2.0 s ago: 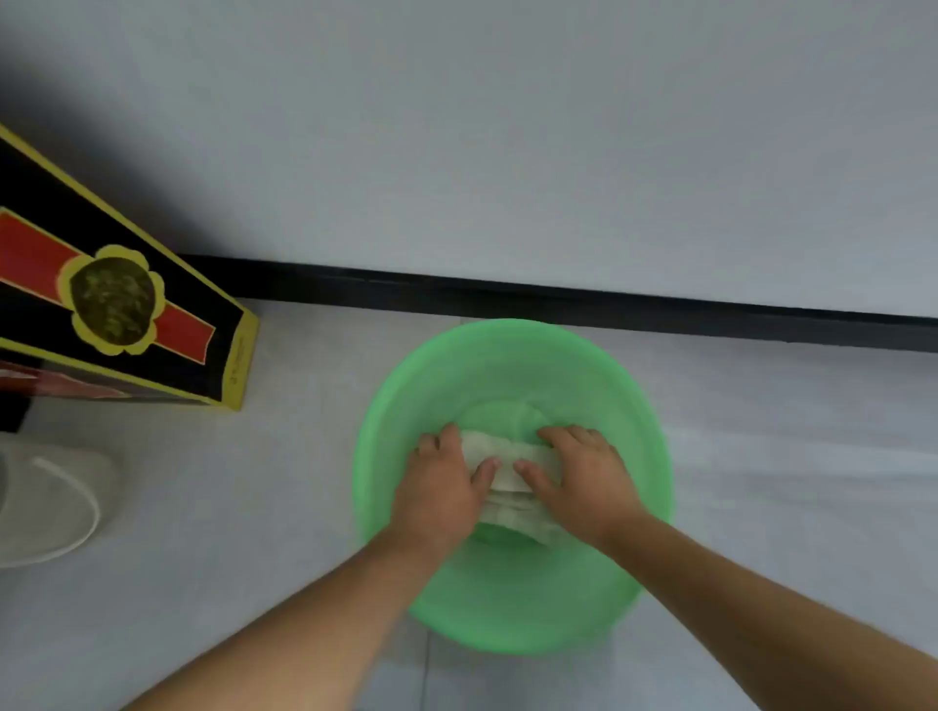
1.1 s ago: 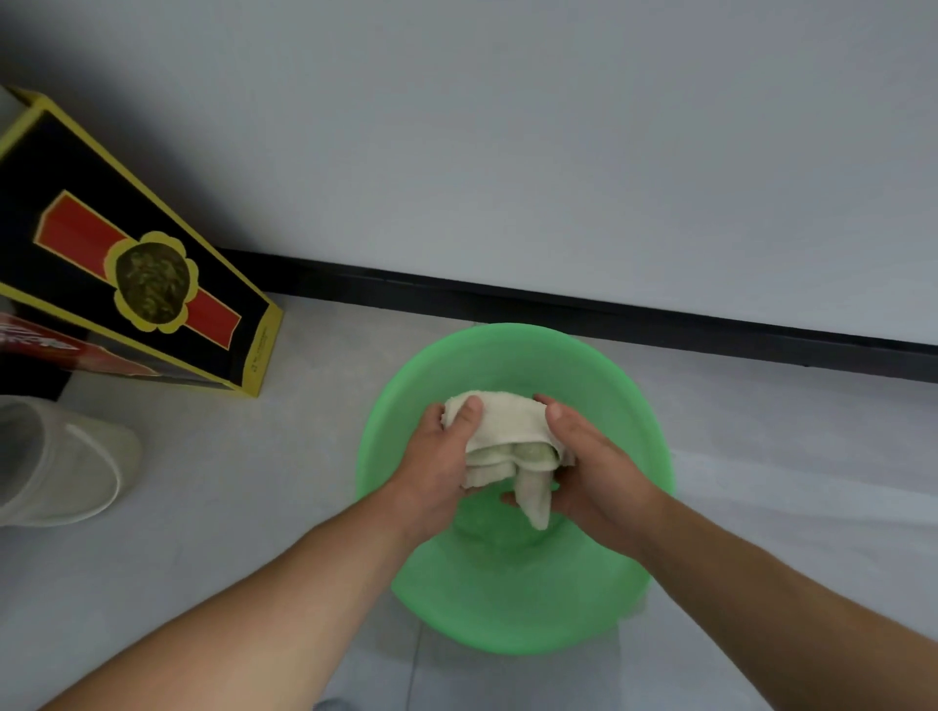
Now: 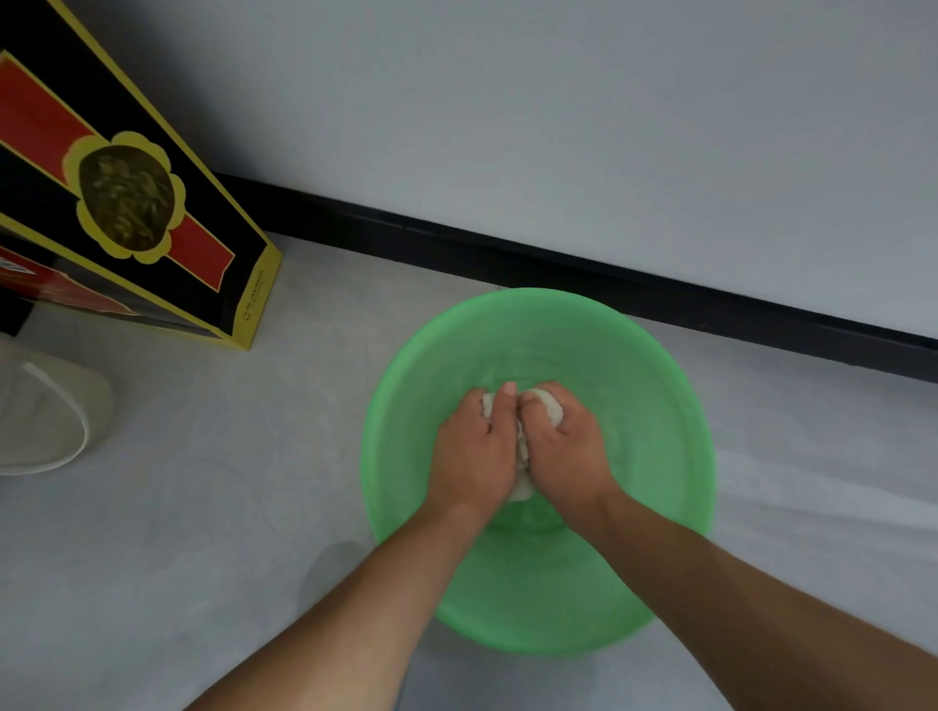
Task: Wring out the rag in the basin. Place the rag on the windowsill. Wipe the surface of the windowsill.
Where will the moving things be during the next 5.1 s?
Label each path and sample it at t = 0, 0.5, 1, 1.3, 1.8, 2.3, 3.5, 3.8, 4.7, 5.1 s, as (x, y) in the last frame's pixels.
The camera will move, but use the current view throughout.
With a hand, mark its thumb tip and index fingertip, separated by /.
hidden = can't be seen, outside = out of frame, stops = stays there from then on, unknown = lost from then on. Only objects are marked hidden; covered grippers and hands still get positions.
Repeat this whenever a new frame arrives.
off-white cloth rag: (523, 434) (534, 412) (526, 418) (526, 426) (532, 433) (536, 421) hidden hidden hidden hidden
left hand: (503, 379)/(508, 416) (526, 374)/(517, 356) (506, 376)/(515, 414) (500, 381)/(510, 420) (517, 386)/(515, 414) (503, 364)/(501, 375) unknown
right hand: (524, 401)/(518, 418) (553, 384)/(550, 358) (522, 386)/(517, 422) (526, 402)/(531, 429) (541, 400)/(537, 422) (571, 380)/(571, 368) unknown

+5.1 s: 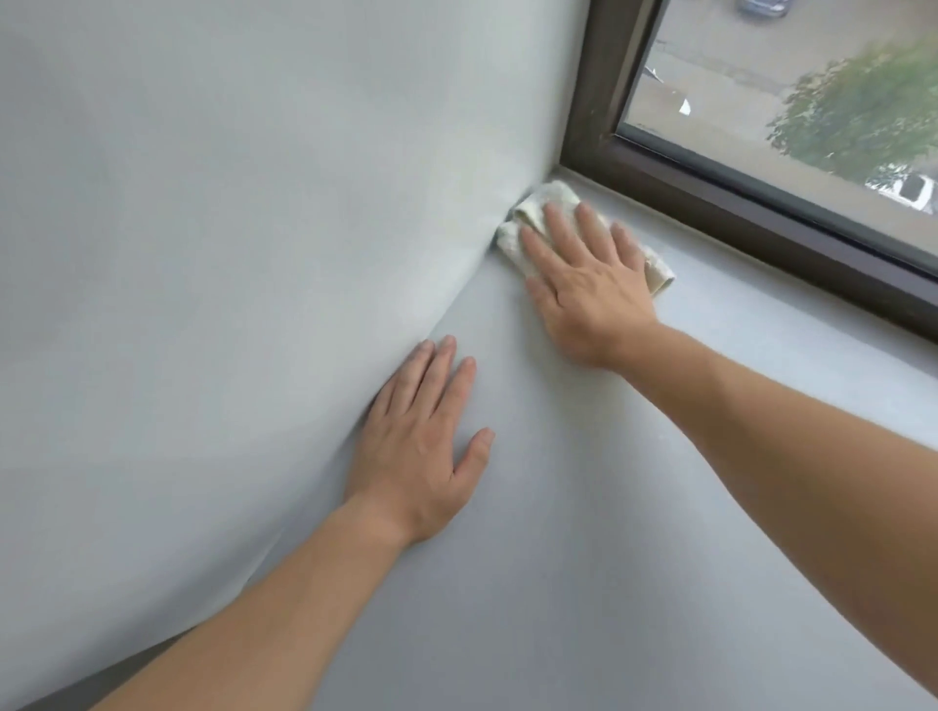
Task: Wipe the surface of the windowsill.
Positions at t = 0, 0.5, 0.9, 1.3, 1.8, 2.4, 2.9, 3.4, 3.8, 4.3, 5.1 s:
off-white cloth rag: (577, 246) (549, 317) (554, 355) (510, 420) (471, 418) (524, 450) (427, 487) (437, 612) (398, 637) (365, 689) (594, 412)
left hand: (482, 428)/(462, 360) (479, 428)/(459, 362) (461, 427)/(443, 390) (406, 550)/(387, 484) (405, 560)/(383, 487) (380, 635)/(366, 563) (373, 651)/(336, 575) outside/(281, 679) outside outside (461, 574)/(434, 512)
right hand: (532, 275)/(523, 230) (515, 360)/(488, 312) (519, 400)/(496, 349) (466, 468)/(454, 401) (448, 465)/(418, 416) (469, 472)/(465, 408) (385, 520)/(367, 458) (426, 682)/(380, 627) (394, 704)/(343, 660) outside (552, 438)/(533, 382)

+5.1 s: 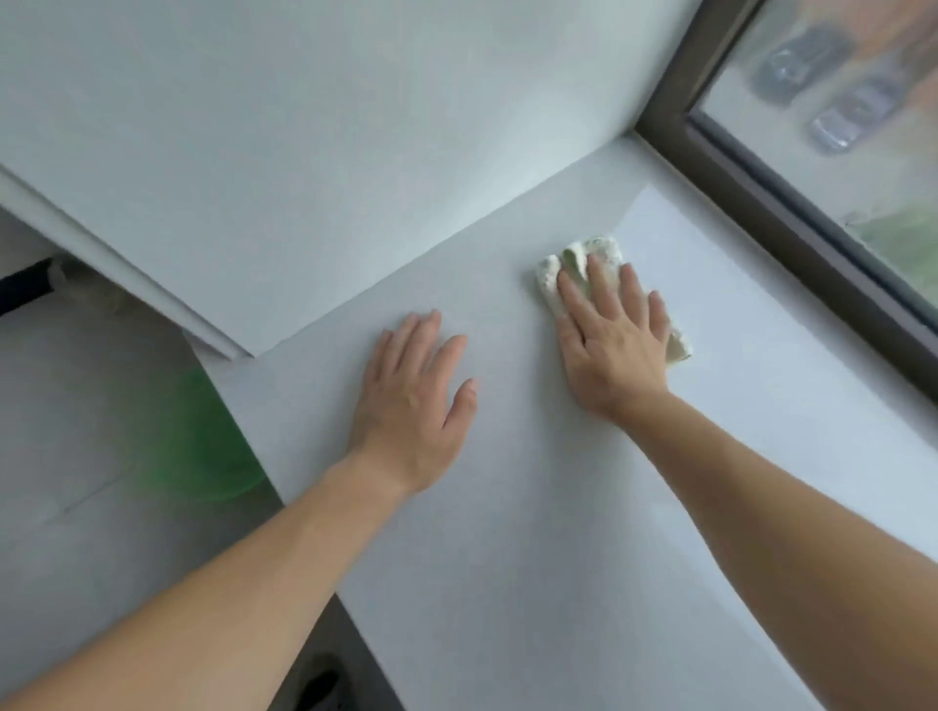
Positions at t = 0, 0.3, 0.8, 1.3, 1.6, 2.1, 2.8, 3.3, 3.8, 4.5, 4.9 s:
off-white cloth rag: (608, 303) (714, 267) (762, 306) (664, 327) (714, 364) (594, 395) (605, 443) (537, 474) (454, 541) (679, 585) (752, 515)
left hand: (465, 381)/(451, 343) (531, 359)/(523, 306) (524, 363)/(518, 310) (528, 355)/(521, 308) (532, 349)/(524, 302) (433, 389)/(447, 339) (378, 398)/(399, 353) (374, 398)/(401, 352) (380, 404)/(397, 355) (467, 471)/(486, 407) (501, 467)/(522, 400)
right hand: (568, 312)/(565, 270) (678, 266)/(672, 237) (725, 285)/(744, 262) (616, 325)/(635, 284) (673, 343)/(703, 311) (531, 398)/(562, 352) (554, 435)/(582, 391) (468, 465)/(514, 416) (386, 534)/(436, 480) (622, 563)/(656, 510) (700, 505)/(716, 457)

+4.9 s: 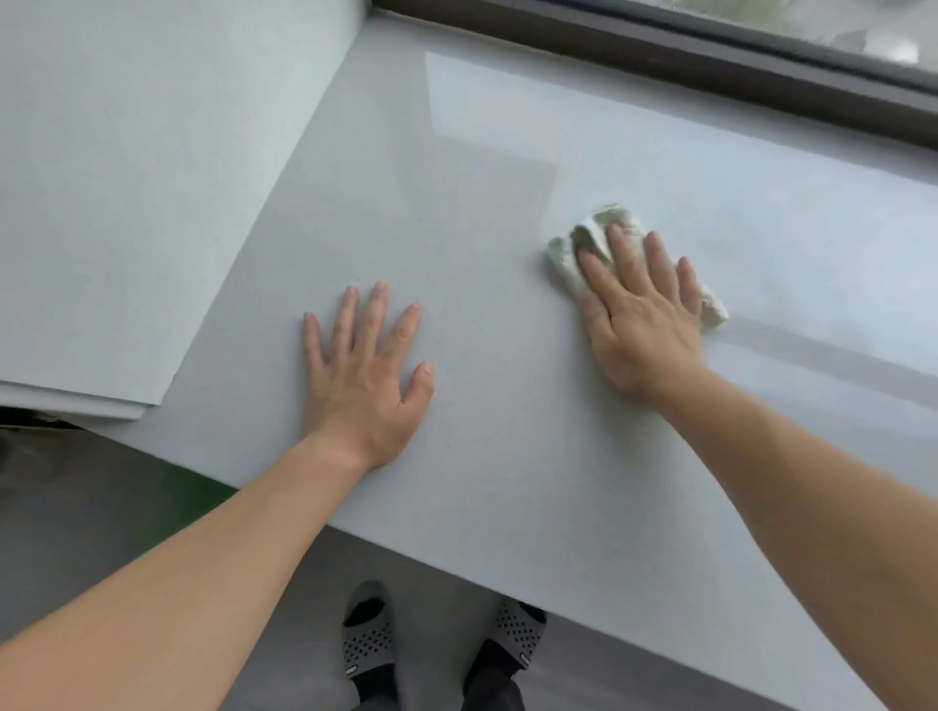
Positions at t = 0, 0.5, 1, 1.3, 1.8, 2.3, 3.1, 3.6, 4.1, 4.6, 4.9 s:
off-white cloth rag: (630, 274) (639, 208) (646, 145) (561, 88) (653, 155) (725, 188) (698, 302) (726, 358) (735, 411) (734, 492) (748, 560)
left hand: (422, 363)/(409, 301) (451, 291)/(434, 259) (495, 232)/(472, 182) (493, 236)/(471, 185) (492, 236)/(470, 185) (495, 233)/(471, 181) (512, 257)/(491, 216) (538, 386)/(524, 322) (524, 441)/(508, 375) (523, 445)/(511, 378) (586, 441)/(581, 381)
right hand: (589, 292)/(585, 249) (596, 210)/(603, 171) (600, 145)/(611, 115) (533, 111)/(516, 86) (615, 180)/(613, 140) (688, 205)/(685, 172) (661, 331)/(653, 287) (681, 387)/(670, 339) (689, 435)/(679, 379) (676, 510)/(682, 449) (705, 593)/(688, 522)

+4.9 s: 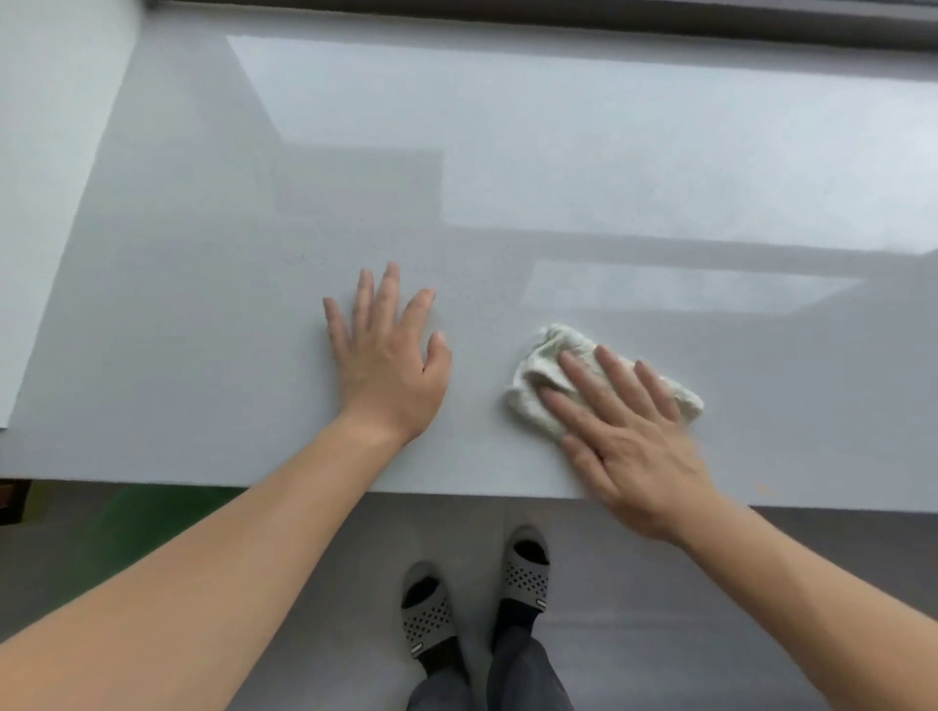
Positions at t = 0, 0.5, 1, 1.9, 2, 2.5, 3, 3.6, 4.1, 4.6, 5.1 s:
off-white cloth rag: (596, 393) (675, 300) (669, 189) (632, 80) (582, 94) (713, 56) (694, 104) (718, 178) (759, 211) (780, 250) (749, 359)
left hand: (437, 334)/(427, 288) (481, 337)/(458, 284) (502, 258)/(475, 214) (530, 178)/(505, 156) (548, 158)/(519, 129) (554, 179)/(522, 139) (556, 177)/(525, 136) (567, 175)/(526, 134) (613, 298)/(567, 256) (617, 310)/(567, 257) (621, 302)/(580, 266)
right hand: (569, 432)/(548, 382) (637, 315)/(630, 270) (627, 202)/(628, 163) (592, 92)/(587, 61) (557, 119)/(540, 91) (687, 66)/(676, 50) (653, 130)/(655, 94) (693, 213)/(672, 181) (729, 240)/(705, 210) (734, 277)/(727, 236) (700, 387)/(698, 334)

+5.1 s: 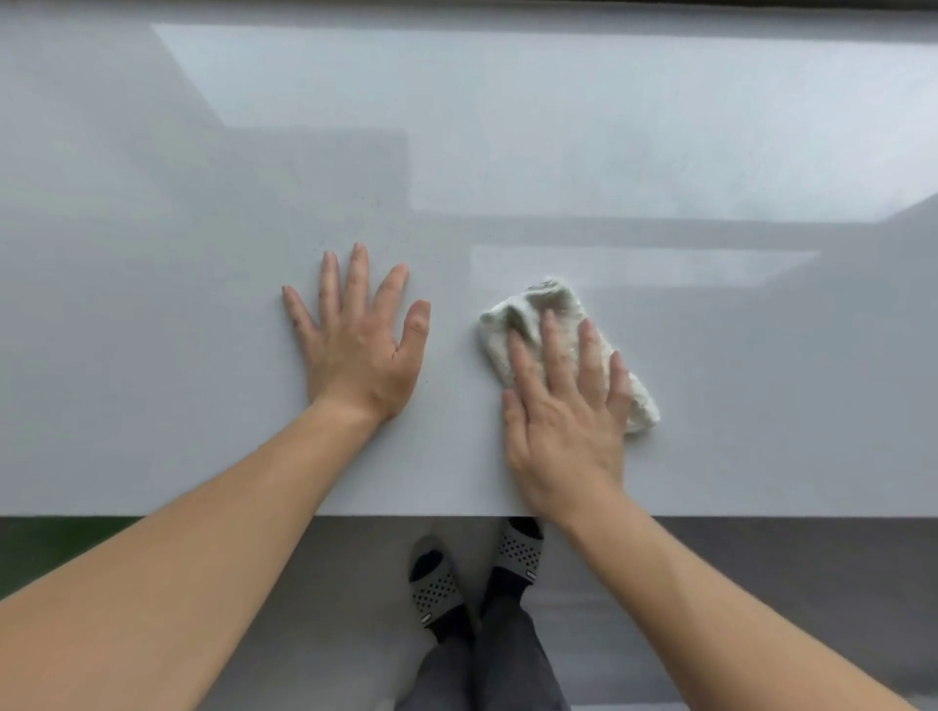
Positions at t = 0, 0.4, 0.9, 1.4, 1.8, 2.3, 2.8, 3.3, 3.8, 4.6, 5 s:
off-white cloth rag: (563, 359) (654, 375) (710, 323) (642, 254) (652, 177) (644, 99) (596, 31) (714, 84) (784, 104) (738, 253) (752, 341)
left hand: (419, 304)/(396, 263) (417, 322)/(392, 273) (527, 282)/(499, 231) (533, 287)/(500, 230) (541, 290)/(503, 237) (543, 155)/(511, 111) (558, 156)/(514, 108) (561, 153)/(516, 104) (561, 155)/(517, 105) (634, 309)/(596, 260) (648, 301)/(601, 252)
right hand: (509, 392)/(517, 334) (610, 396)/(612, 341) (656, 339)/(667, 285) (605, 296)/(590, 246) (613, 209)/(603, 163) (607, 130)/(596, 90) (575, 59)/(552, 33) (694, 113)/(674, 81) (750, 122)/(738, 90) (720, 296)/(688, 260) (739, 387)/(700, 340)

